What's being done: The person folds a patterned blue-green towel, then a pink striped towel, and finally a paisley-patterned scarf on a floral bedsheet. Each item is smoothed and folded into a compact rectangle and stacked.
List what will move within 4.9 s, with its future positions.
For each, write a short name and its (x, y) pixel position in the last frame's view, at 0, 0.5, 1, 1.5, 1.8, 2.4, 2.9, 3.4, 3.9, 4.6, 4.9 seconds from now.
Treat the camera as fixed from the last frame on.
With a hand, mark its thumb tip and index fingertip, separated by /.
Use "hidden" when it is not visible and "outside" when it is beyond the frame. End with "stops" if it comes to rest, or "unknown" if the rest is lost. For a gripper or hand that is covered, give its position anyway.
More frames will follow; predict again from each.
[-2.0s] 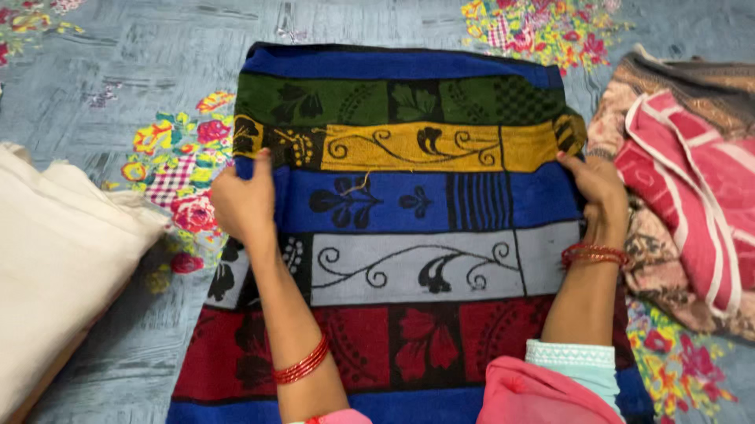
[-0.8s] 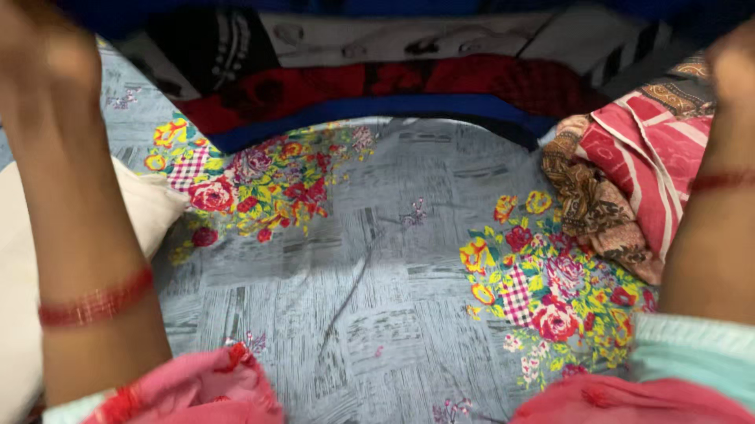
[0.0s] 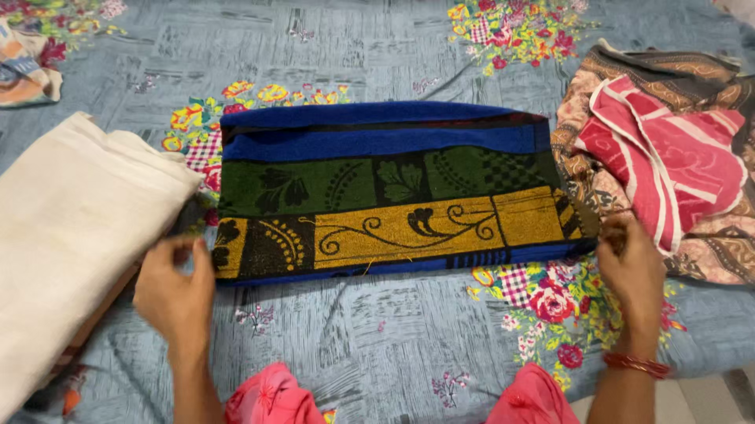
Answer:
blue multicolor patterned towel: (395, 192) (396, 198) (382, 195) (386, 197) (387, 193) (394, 193) (390, 180) (376, 203) (391, 198) (387, 185) (389, 183)
left hand: (200, 241)/(197, 242) (318, 248)/(292, 208) (510, 253)/(506, 233) (507, 248)/(510, 232) (504, 246)/(508, 231) (503, 243)/(506, 228) (425, 186)/(418, 173) (232, 203)/(217, 198) (230, 202)/(208, 200) (229, 202)/(209, 194) (229, 202)/(211, 199)
right hand: (603, 244)/(610, 226) (526, 230)/(540, 210) (549, 196)/(551, 193) (520, 128)/(548, 112) (527, 127)/(546, 114) (508, 124)/(514, 105) (507, 127)/(506, 115) (332, 152)/(329, 141) (251, 140)/(244, 123) (227, 124)/(228, 113) (232, 146)/(227, 137)

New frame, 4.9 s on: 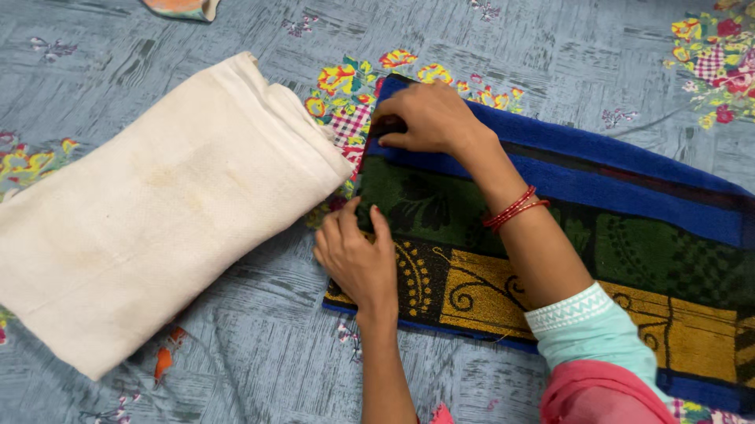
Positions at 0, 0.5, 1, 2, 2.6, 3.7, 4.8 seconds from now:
blue multicolor patterned towel: (560, 236) (554, 232) (561, 237) (551, 225) (538, 220) (577, 221) (528, 215)
left hand: (372, 210)/(352, 201) (365, 213)/(345, 213) (370, 226)/(347, 238) (357, 217)/(345, 219) (350, 218)/(330, 215) (369, 212)/(359, 201) (630, 339)/(606, 318)
right hand: (385, 139)/(382, 125) (380, 121)/(377, 116) (394, 141)/(395, 124) (389, 43)/(402, 54) (469, 70)/(473, 63) (617, 148)/(635, 134) (707, 219)/outside

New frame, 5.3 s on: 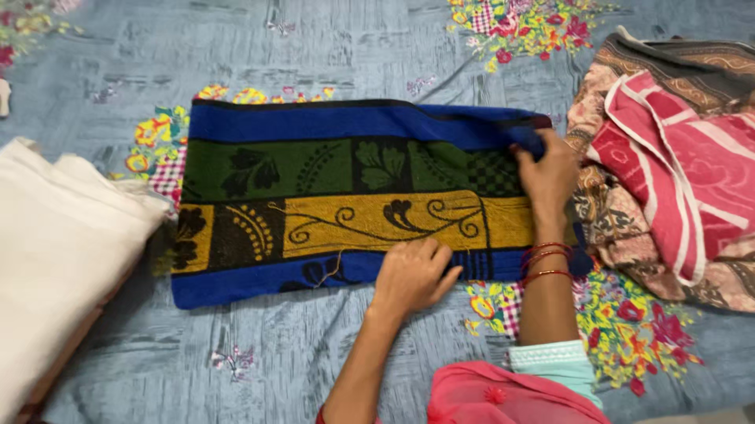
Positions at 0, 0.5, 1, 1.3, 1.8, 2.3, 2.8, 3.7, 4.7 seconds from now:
blue multicolor patterned towel: (377, 198) (365, 192) (357, 188) (360, 192) (370, 192) (373, 203) (373, 203) (366, 195) (335, 219)
left hand: (459, 268)/(440, 259) (460, 269)/(439, 267) (456, 276)/(441, 260) (458, 272)/(442, 265) (384, 255)/(362, 250) (406, 271)/(385, 224) (410, 273)/(387, 225) (480, 292)/(485, 241) (424, 232)/(428, 205)
right hand: (516, 146)/(538, 134) (542, 133)/(564, 118) (548, 212)/(571, 210) (554, 228)/(593, 240) (561, 236)/(593, 219) (417, 246)/(446, 195) (419, 245)/(446, 195) (561, 221)/(616, 221) (459, 239)/(479, 211)

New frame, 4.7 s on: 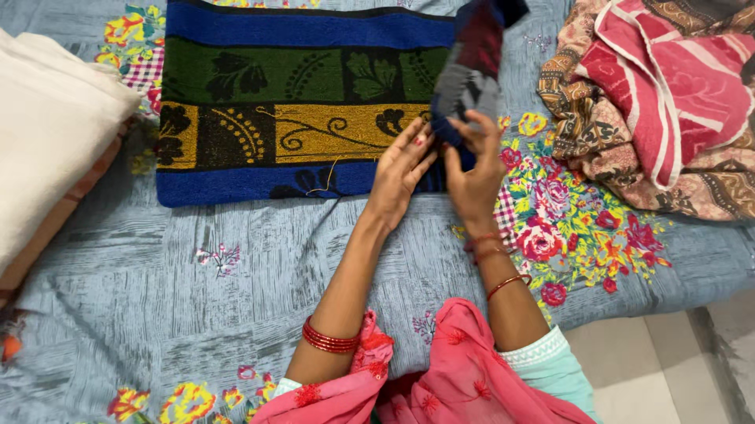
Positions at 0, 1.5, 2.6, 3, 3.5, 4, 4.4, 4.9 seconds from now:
blue multicolor patterned towel: (330, 104) (291, 94) (313, 110) (306, 103) (315, 108) (291, 104) (303, 105) (250, 93)
left hand: (416, 139)/(421, 118) (265, 140)/(271, 121) (301, 146)/(273, 117) (292, 141)/(268, 120) (288, 143)/(269, 124) (342, 150)/(319, 100) (356, 153)/(330, 101) (277, 138)/(231, 106)
right hand: (450, 145)/(471, 112) (395, 169)/(399, 140) outside outside outside (309, 52)/(326, 25) (377, 59)/(382, 2) (288, 5)/outside

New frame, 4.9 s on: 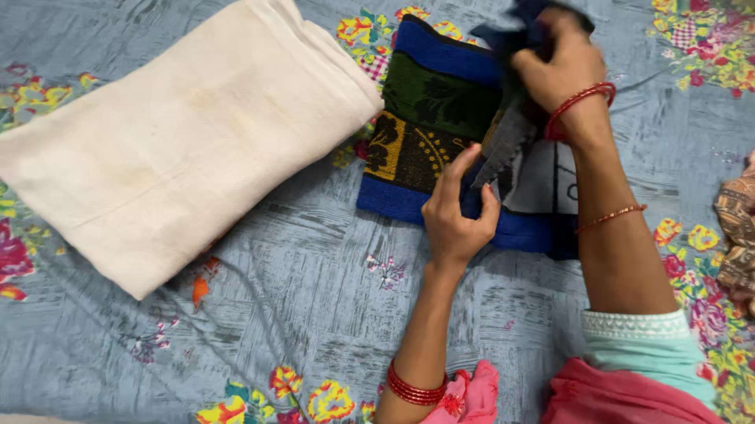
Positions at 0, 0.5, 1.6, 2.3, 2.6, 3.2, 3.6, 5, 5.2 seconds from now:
blue multicolor patterned towel: (484, 135) (480, 132) (454, 130) (470, 137) (471, 142) (533, 176) (536, 174) (533, 161) (530, 164)
left hand: (489, 183)/(470, 146) (475, 183)/(460, 154) (373, 161)/(364, 147) (380, 162)/(348, 152) (389, 166)/(353, 158) (466, 190)/(438, 148) (445, 163)/(425, 178) (472, 89)/(481, 55) (476, 85)/(470, 47)
right hand: (526, 54)/(546, 14) (446, 106)/(490, 67) (521, 122)/(521, 103) (554, 187)/(564, 172) (550, 187)/(548, 182) (611, 208)/(604, 214) (607, 198)/(615, 196) (655, 90)/(655, 84) (644, 90)/(646, 82)

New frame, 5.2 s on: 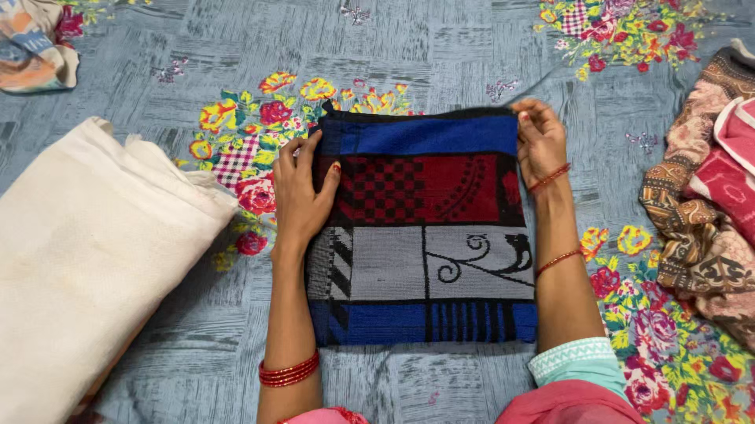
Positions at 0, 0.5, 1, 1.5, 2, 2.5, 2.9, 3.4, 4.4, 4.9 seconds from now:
blue multicolor patterned towel: (422, 226) (423, 226) (422, 224) (422, 234) (422, 234) (415, 228) (416, 233) (420, 249) (458, 136) (426, 289)
left hand: (336, 167)/(316, 133) (335, 170)/(342, 142) (331, 166)/(326, 131) (396, 183)/(385, 152) (374, 249)/(332, 202) (317, 233)/(288, 214) (317, 237)/(290, 224) (305, 242)/(307, 222) (240, 113)/(264, 101) (299, 342)/(332, 335)
right hand: (524, 112)/(523, 103) (512, 114)/(504, 119) (493, 120)/(494, 107) (463, 158)/(479, 142) (471, 210)/(507, 177) (523, 197)/(524, 214) (535, 197)/(517, 187) (542, 204)/(513, 189) (655, 131)/(631, 136) (556, 328)/(525, 318)

